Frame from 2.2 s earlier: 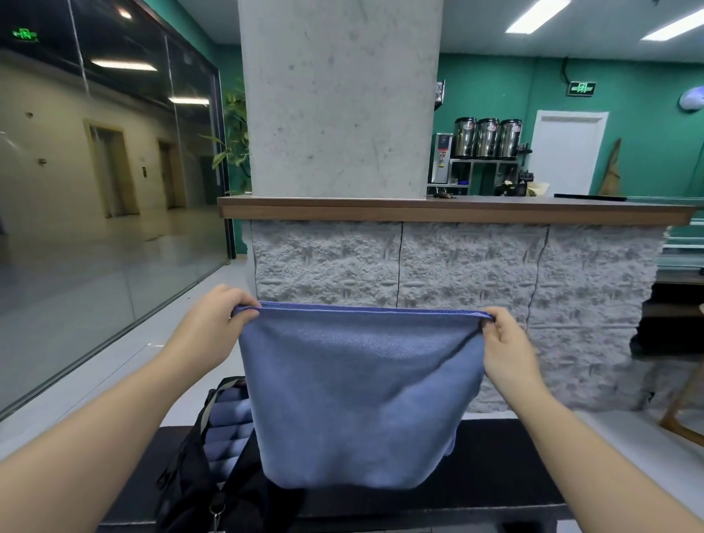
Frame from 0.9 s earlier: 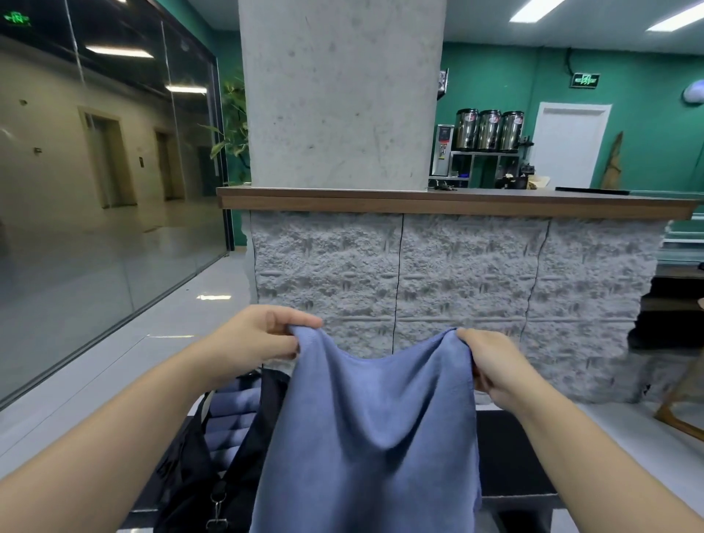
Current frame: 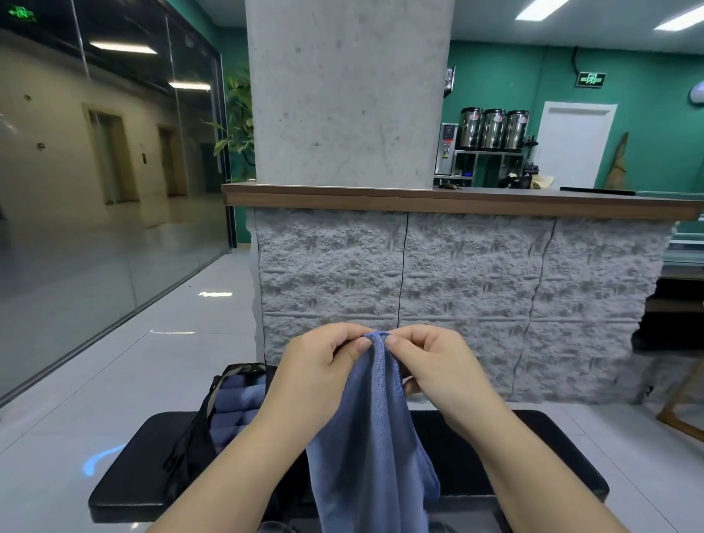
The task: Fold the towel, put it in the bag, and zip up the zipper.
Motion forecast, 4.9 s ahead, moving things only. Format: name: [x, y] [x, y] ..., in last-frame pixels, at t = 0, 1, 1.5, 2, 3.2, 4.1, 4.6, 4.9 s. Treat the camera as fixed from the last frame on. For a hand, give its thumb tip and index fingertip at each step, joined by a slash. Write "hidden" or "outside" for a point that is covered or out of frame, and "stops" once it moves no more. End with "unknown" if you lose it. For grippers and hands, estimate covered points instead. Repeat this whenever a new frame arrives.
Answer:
blue towel: [372, 440] [385, 435] [397, 431] [391, 443] [354, 461] [356, 448] stops
left hand: [366, 338]/[381, 334] [368, 358]/[369, 349] [359, 376]/[353, 387] [349, 378]/[322, 389] [321, 414]/[321, 416] [341, 434]/[336, 421] [345, 502]/[338, 481] [319, 507]/[322, 494]
right hand: [383, 337]/[373, 347] [395, 336]/[384, 336] [443, 338]/[434, 343] [437, 343]/[426, 348] [392, 410]/[388, 412] [381, 428]/[379, 420] [384, 480]/[387, 488] [389, 477]/[390, 484]

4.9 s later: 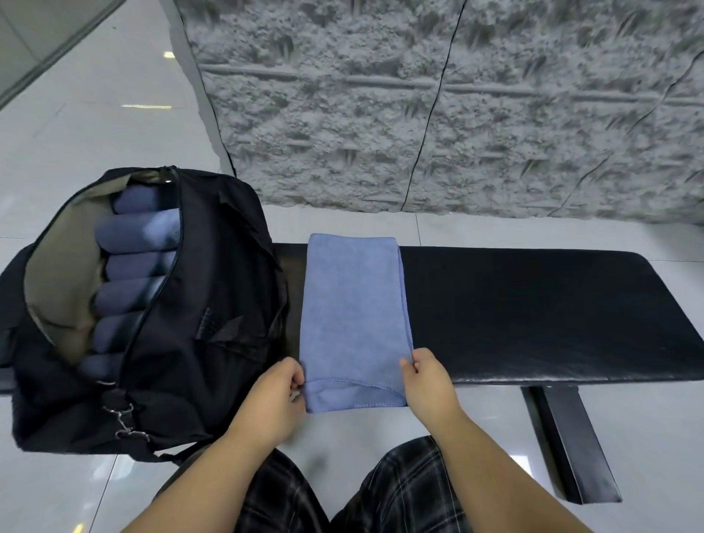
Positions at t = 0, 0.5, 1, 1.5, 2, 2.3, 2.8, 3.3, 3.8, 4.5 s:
blue towel: [354, 323] [355, 322] [356, 322] [355, 323] [356, 324] [360, 321] [356, 309] stops
left hand: [298, 398]/[299, 390] [295, 388]/[288, 389] [311, 394]/[316, 377] [306, 397]/[310, 390] [297, 404]/[316, 381] [298, 421]/[317, 393] [305, 366]/[317, 362] [322, 374]/[331, 370] [305, 403]/[323, 382] [313, 406]/[333, 383]
right hand: [406, 358]/[409, 373] [408, 362]/[404, 371] [400, 344]/[414, 368] [404, 344]/[411, 351] [414, 342]/[400, 315] [374, 376]/[364, 368] [385, 370]/[372, 356] [390, 374]/[387, 369] [408, 418]/[387, 394] [388, 383]/[380, 368]

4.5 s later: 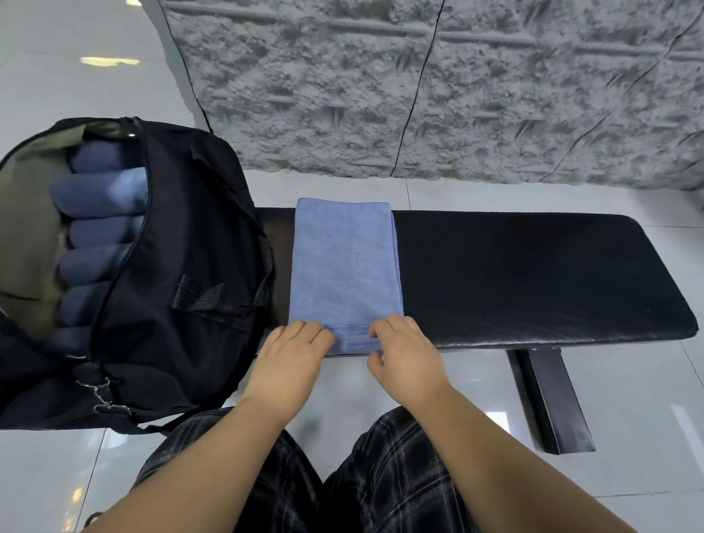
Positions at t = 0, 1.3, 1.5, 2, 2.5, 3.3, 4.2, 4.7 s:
blue towel: [345, 278] [346, 294] [346, 294] [347, 291] [346, 287] [348, 275] [337, 297] [336, 291]
left hand: [303, 373]/[323, 350] [305, 336]/[308, 341] [305, 336]/[306, 342] [290, 383]/[311, 351] [313, 323]/[316, 312] [322, 316]/[324, 303] [331, 355]/[327, 326] [326, 294]/[323, 295]
right hand: [380, 349]/[371, 335] [375, 364]/[364, 353] [373, 391]/[362, 357] [370, 364]/[372, 349] [381, 376]/[369, 340] [382, 326]/[368, 308] [374, 319]/[366, 314] [363, 336]/[364, 305]

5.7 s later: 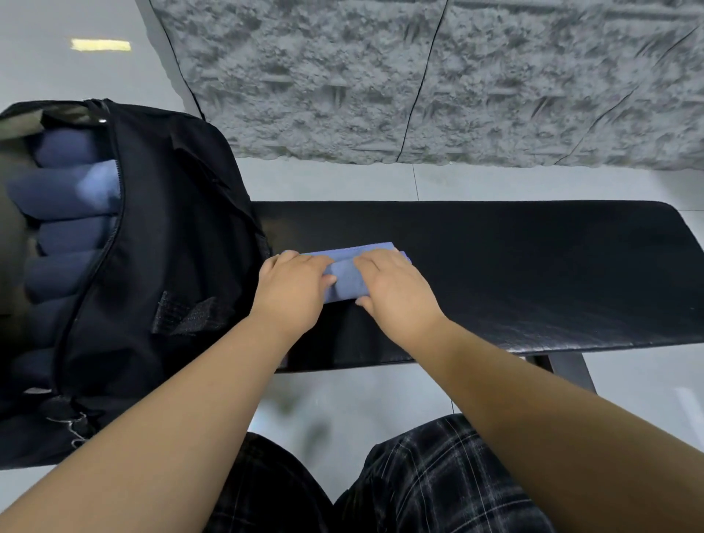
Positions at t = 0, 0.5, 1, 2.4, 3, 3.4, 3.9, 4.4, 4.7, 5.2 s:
blue towel: [345, 274] [345, 261] [348, 298] [156, 532] [9, 142] [72, 180] [73, 230] [95, 228] [79, 215] [81, 215]
black duffel bag: [117, 281] [117, 281] [117, 281] [117, 281] [127, 304] [130, 292] [130, 292] [133, 289] stops
left hand: [330, 264]/[327, 259] [321, 286]/[321, 235] [316, 306]/[324, 280] outside/[93, 428] outside outside outside outside outside outside
right hand: [361, 289]/[355, 261] [349, 258]/[352, 250] [362, 303]/[352, 283] outside/[159, 394] outside/[35, 116] [124, 204]/[108, 179] [105, 226]/[84, 195] [126, 232]/[104, 209] [142, 261]/[108, 238] [166, 272]/[120, 226]

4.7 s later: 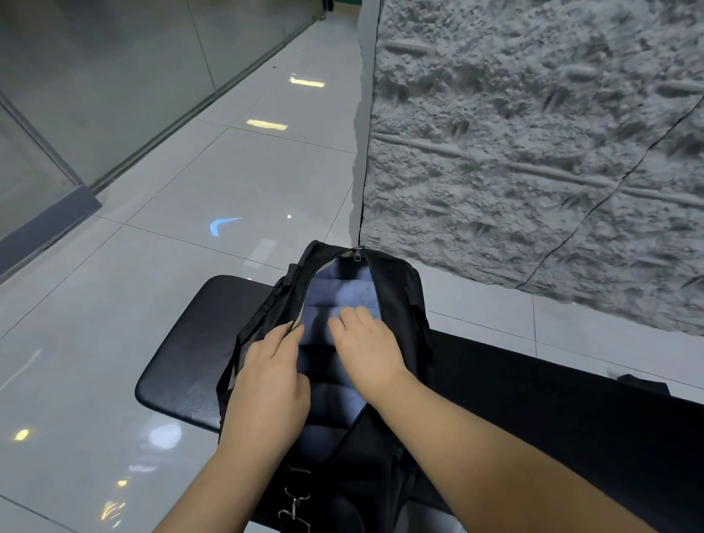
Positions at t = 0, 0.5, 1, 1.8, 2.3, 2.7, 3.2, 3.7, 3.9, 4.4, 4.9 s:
blue towel: [329, 327] [331, 328] [325, 333] [353, 337] [353, 337] [353, 337] [353, 337] [353, 337] [353, 337] hidden hidden
black duffel bag: [327, 382] [329, 380] [329, 380] [330, 393] [327, 389] [342, 376] [350, 369] [350, 374] [346, 367] [336, 366] [330, 381]
left hand: [287, 374]/[298, 324] [280, 373]/[293, 319] [274, 367]/[283, 312] [285, 410]/[301, 362] [355, 366]/[366, 354] [351, 276]/[355, 243] [357, 254]/[356, 274] [350, 257]/[364, 260] [349, 247]/[363, 255] [333, 275]/[350, 277] [320, 362]/[327, 376]
right hand: [355, 371]/[342, 350] [373, 389]/[351, 342] [357, 342]/[344, 323] [406, 375]/[399, 353] [409, 345]/[408, 320] [368, 299]/[393, 279] [394, 274]/[391, 280] [377, 253]/[358, 250] [368, 250]/[341, 255] [375, 239]/[354, 237] [370, 274]/[340, 250]

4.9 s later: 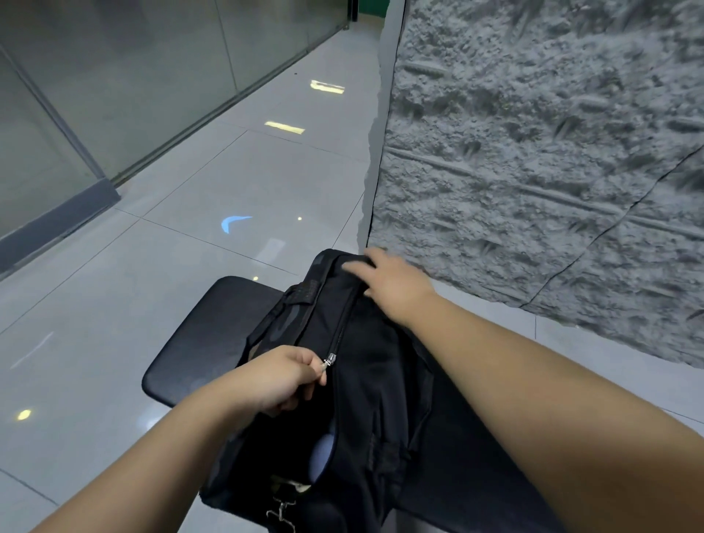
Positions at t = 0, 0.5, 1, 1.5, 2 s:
black duffel bag: [328, 387] [328, 410] [315, 423] [318, 429] [321, 429]
left hand: [319, 369]/[324, 383] [304, 407]/[317, 423] [259, 518]/[270, 531] outside [265, 520]/outside
right hand: [374, 286]/[346, 261] [344, 353]/[326, 351] [301, 454]/[272, 439] [313, 456]/[286, 439] [328, 449]/[296, 435]

